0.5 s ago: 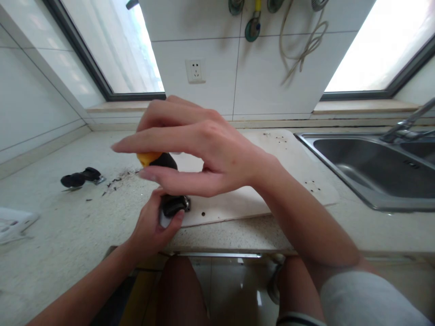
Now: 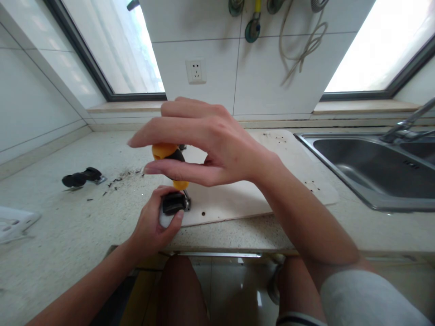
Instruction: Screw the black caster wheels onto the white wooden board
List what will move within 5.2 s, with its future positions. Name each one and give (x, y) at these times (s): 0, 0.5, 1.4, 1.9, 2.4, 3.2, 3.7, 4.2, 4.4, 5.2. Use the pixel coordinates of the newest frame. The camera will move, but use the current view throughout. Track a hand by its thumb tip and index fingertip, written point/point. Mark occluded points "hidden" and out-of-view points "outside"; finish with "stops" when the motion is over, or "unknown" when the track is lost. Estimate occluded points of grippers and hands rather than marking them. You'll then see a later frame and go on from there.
yellow and black screwdriver: (175, 170) (177, 169) (187, 168) (202, 143) (201, 141) (200, 105) (203, 108) (202, 108) (201, 108) (189, 156)
small dark screw: hidden hidden hidden hidden hidden (144, 166) (144, 166) (145, 166) (145, 165) (176, 202)
left hand: (179, 208)/(177, 191) (179, 208)/(179, 193) (181, 208)/(179, 192) (159, 181)/(158, 173) (99, 197)/(90, 197) (144, 167)/(140, 161) (146, 172)/(139, 163) (150, 171)/(140, 164) (151, 169)/(139, 163) (183, 211)/(182, 186)
right hand: (148, 158)/(141, 151) (143, 158)/(171, 157) (137, 150)/(193, 154) (160, 104)/(216, 131) (166, 101)/(213, 127) unknown

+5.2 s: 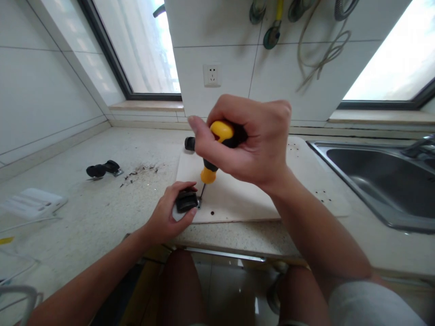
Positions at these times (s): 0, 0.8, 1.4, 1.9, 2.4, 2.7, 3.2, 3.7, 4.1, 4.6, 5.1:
yellow and black screwdriver: (213, 160) (202, 177) (198, 180) (203, 179) (197, 184) (192, 184) (189, 187) (187, 180) (186, 182) (184, 186) (190, 180)
right hand: (196, 118)/(219, 145) (173, 168)/(192, 178) (213, 169)/(182, 179) (171, 176)/(200, 169) (163, 185)/(197, 177) (150, 200)/(165, 172) (163, 200)/(158, 178) (172, 184)/(143, 160) (168, 191)/(147, 173) (172, 190)/(157, 173) (171, 201)/(168, 175)

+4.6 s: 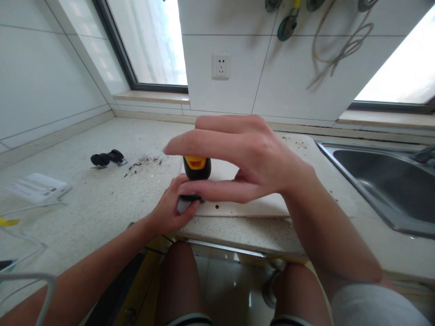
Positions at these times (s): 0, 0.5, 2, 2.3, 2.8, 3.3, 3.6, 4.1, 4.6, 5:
yellow and black screwdriver: (198, 175) (205, 169) (208, 171) (203, 170) (200, 180) (203, 178) (197, 179) (201, 178) (209, 180) (207, 183)
right hand: (187, 178)/(170, 160) (186, 189)/(181, 163) (164, 180)/(174, 151) (179, 181)/(168, 156) (183, 192)/(182, 172) (180, 185)/(204, 155) (175, 190)/(200, 154) (193, 198)/(196, 157) (199, 190)/(217, 159) (193, 188)/(218, 160)

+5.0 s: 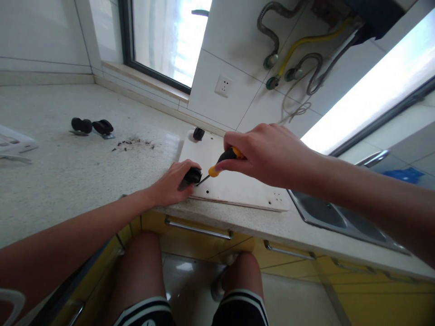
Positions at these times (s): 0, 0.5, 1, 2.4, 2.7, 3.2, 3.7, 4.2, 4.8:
yellow and black screwdriver: (220, 165) (222, 165) (223, 164) (227, 166) (228, 167) (255, 139) (234, 152) (242, 153) (242, 153)
left hand: (191, 185)/(200, 171) (190, 185)/(200, 171) (190, 184)/(200, 171) (190, 184)/(199, 171) (191, 185)/(200, 171) (193, 183)/(199, 171) (194, 183)/(198, 173) (136, 145)/(117, 145) (143, 142)/(128, 141)
right hand: (214, 165)/(228, 152) (216, 155)/(234, 155) (216, 157)/(239, 156) (214, 162)/(240, 163) (216, 173)/(229, 166) (269, 117)/(267, 142) (248, 141)/(243, 156) (260, 142)/(250, 156) (261, 142)/(247, 152)

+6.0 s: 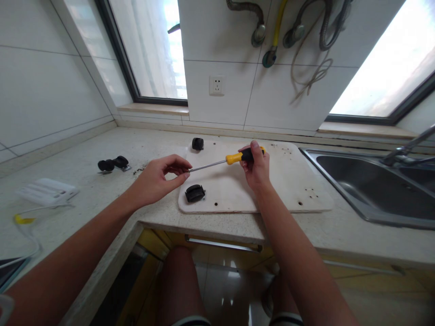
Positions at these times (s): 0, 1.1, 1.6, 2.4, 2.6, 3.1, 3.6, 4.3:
yellow and black screwdriver: (236, 158) (238, 158) (242, 157) (255, 151) (253, 154) (240, 174) (202, 183) (195, 185)
small dark screw: (189, 171) (189, 171) (193, 170) (211, 149) (208, 161) (195, 206) hidden hidden
left hand: (192, 175)/(190, 169) (189, 173)/(193, 170) (192, 172)/(194, 172) (203, 195)/(203, 170) (195, 189)/(200, 179) (192, 187)/(203, 177) stops
right hand: (253, 139)/(241, 153) (257, 142)/(245, 152) (264, 139)/(248, 151) (278, 134)/(260, 148) (278, 132)/(259, 150) (252, 145)/(248, 161) (187, 168)/(208, 180) (177, 172)/(201, 181)

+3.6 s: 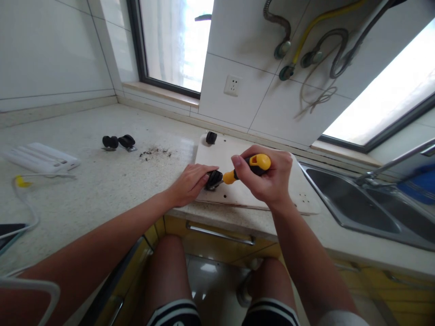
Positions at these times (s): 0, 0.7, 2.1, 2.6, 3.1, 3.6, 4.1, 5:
yellow and black screwdriver: (237, 173) (231, 173) (216, 172) (223, 174) (218, 172) stops
right hand: (227, 157)/(240, 171) (218, 160)/(234, 171) (211, 175)/(213, 165) (216, 175)/(227, 163) (211, 181)/(215, 161) (208, 177)/(213, 161) (212, 167)/(219, 152) (212, 166)/(226, 156)

